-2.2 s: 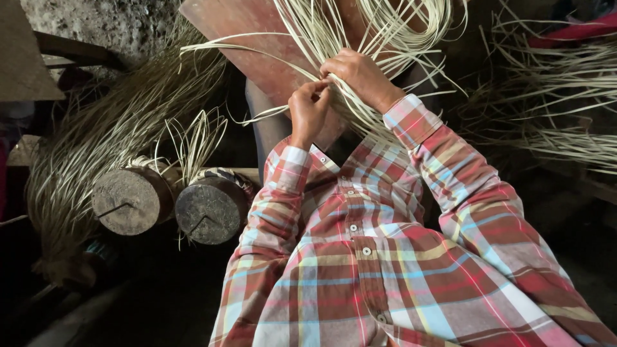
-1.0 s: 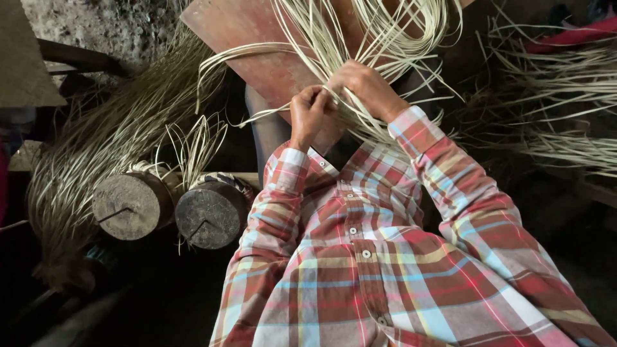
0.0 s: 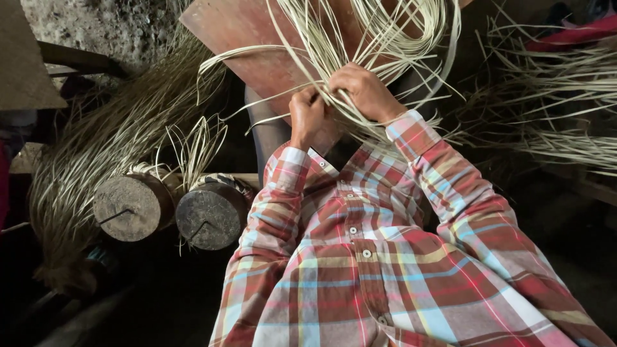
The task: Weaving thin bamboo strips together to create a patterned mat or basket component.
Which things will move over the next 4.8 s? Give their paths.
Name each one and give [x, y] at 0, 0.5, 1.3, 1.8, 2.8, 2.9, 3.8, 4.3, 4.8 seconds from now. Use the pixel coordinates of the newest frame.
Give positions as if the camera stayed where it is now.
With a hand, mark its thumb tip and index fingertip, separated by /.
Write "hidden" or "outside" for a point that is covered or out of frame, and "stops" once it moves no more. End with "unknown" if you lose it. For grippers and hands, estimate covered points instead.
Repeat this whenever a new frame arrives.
left hand: [322, 96]/[330, 89] [326, 90]/[331, 87] [326, 91]/[334, 87] [330, 92]/[330, 81] [326, 84]/[329, 84] [321, 89]/[322, 87] [313, 73]/[316, 64] [316, 87]/[312, 90] [314, 85]/[318, 92]
right hand: [333, 90]/[329, 91] [338, 84]/[331, 83] [334, 87]/[333, 87] [333, 80]/[333, 77] [494, 162]/[462, 160] [500, 146]/[472, 135] [350, 132]/[344, 114] [350, 130]/[344, 104] [344, 111]/[350, 110]

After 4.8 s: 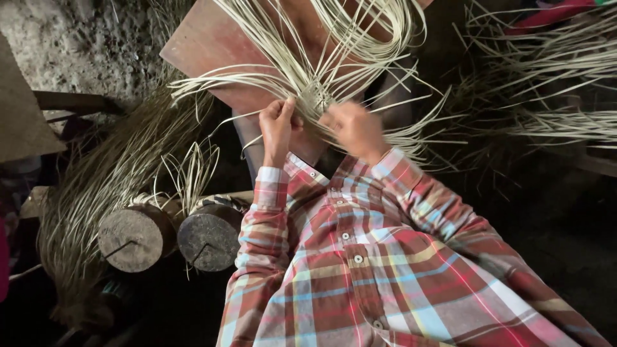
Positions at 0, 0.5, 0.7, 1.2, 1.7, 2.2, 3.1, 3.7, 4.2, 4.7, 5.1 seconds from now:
single long pale bamboo strip: hidden [396, 48] [405, 44] [379, 93] [361, 103] [353, 107] [360, 119] [381, 95] [347, 103] [352, 106] [352, 105]
left hand: [291, 100]/[296, 106] [291, 99]/[296, 106] [282, 97]/[286, 104] [374, 118]/[375, 94] [358, 114]/[363, 103] [357, 119]/[358, 111] [345, 145]/[343, 143] [234, 188]/[230, 188] [345, 134]/[339, 127] [333, 125]/[340, 121] [331, 128]/[337, 126]
right hand: [322, 121]/[328, 120] [396, 48]/[412, 67] [402, 42]/[402, 43] [372, 104]/[378, 106] [363, 105]/[363, 103] [358, 101]/[348, 122] [369, 99]/[362, 103] [439, 56]/[433, 57] [339, 107]/[335, 107] [342, 114]/[336, 111] [346, 111]/[337, 107]

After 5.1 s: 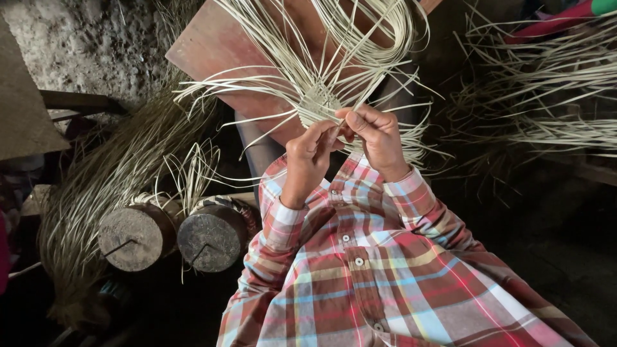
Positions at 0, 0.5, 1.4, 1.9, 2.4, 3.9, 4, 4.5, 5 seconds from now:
single long pale bamboo strip: [355, 108] [361, 98] [346, 88] [339, 88] [342, 80] [319, 102] [320, 103] [324, 104] [328, 102]
left hand: [334, 131]/[339, 129] [335, 135]/[340, 132] [327, 114]/[331, 124] [333, 111]/[336, 109] [332, 115]/[338, 115] [322, 132]/[322, 132] [322, 134]/[323, 133] [325, 134]/[321, 128] [325, 136]/[324, 134]
right hand: [348, 114]/[340, 111] [358, 97]/[354, 105] [347, 81]/[340, 90] [327, 95]/[329, 97] [329, 86]/[337, 99] [326, 116]/[322, 113] [325, 119]/[325, 119] [317, 128]/[321, 128] [317, 131]/[320, 133]

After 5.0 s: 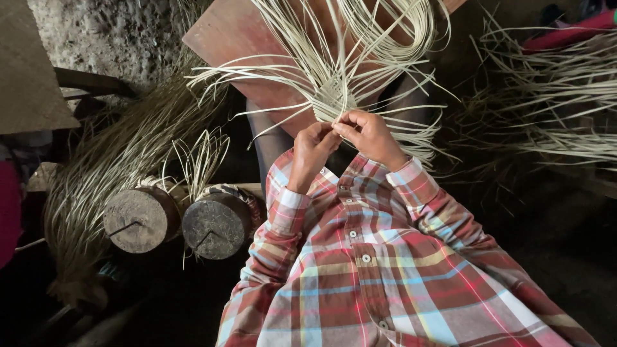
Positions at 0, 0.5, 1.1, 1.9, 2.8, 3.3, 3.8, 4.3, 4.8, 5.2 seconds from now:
single long pale bamboo strip: [344, 96] [339, 121] [372, 100] [359, 128] [340, 129] [336, 134] [332, 142] [331, 140] [318, 128] [307, 131]
left hand: [338, 131]/[337, 128] [334, 129]/[335, 136] [335, 176]/[332, 191] [340, 174]/[341, 175] [330, 165]/[329, 173] [328, 179]/[325, 187] [327, 181]/[322, 189] [325, 154]/[325, 161] [324, 141]/[325, 153] [306, 129]/[304, 123]
right hand: [332, 125]/[335, 127] [334, 125]/[331, 119] [408, 32]/[406, 34] [356, 93]/[343, 98] [346, 105]/[345, 105] [365, 87]/[375, 80] [345, 118]/[327, 133] [345, 146]/[344, 125] [323, 141]/[321, 136] [323, 132]/[324, 129]

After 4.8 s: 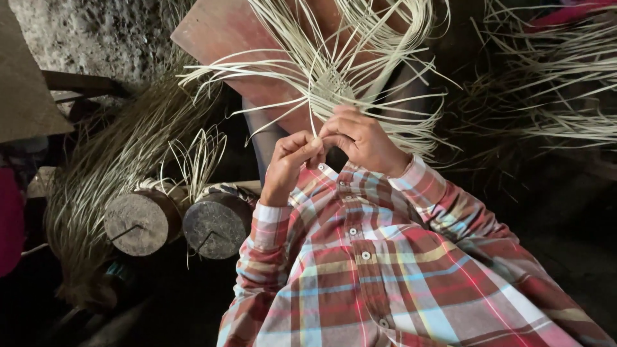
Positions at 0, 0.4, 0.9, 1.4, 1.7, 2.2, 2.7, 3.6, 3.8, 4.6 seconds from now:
left hand: [321, 140]/[322, 152] [302, 128]/[299, 121] [268, 110]/[260, 97] [307, 94]/[307, 102] [307, 94]/[310, 96] [309, 98]/[310, 99] [311, 97]/[309, 95] [311, 101]/[313, 98] stops
right hand: [319, 140]/[317, 136] [320, 130]/[321, 127] [326, 75]/[324, 78] [316, 77]/[323, 80] [317, 75]/[325, 78] [322, 86]/[348, 99] [336, 105]/[334, 112] [328, 96]/[310, 96] [321, 98]/[310, 97] [325, 92]/[306, 90]

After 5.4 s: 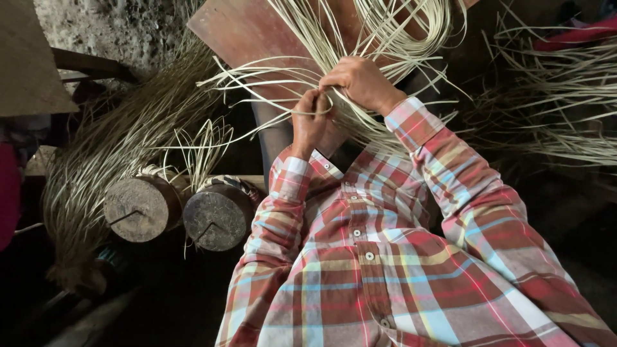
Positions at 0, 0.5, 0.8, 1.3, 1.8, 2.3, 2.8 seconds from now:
right hand: [326, 86]/[321, 87] [329, 94]/[328, 96] [335, 90]/[325, 87] [332, 89]/[321, 92] [330, 98]/[311, 74] [335, 93]/[327, 88] [323, 86]/[325, 84]

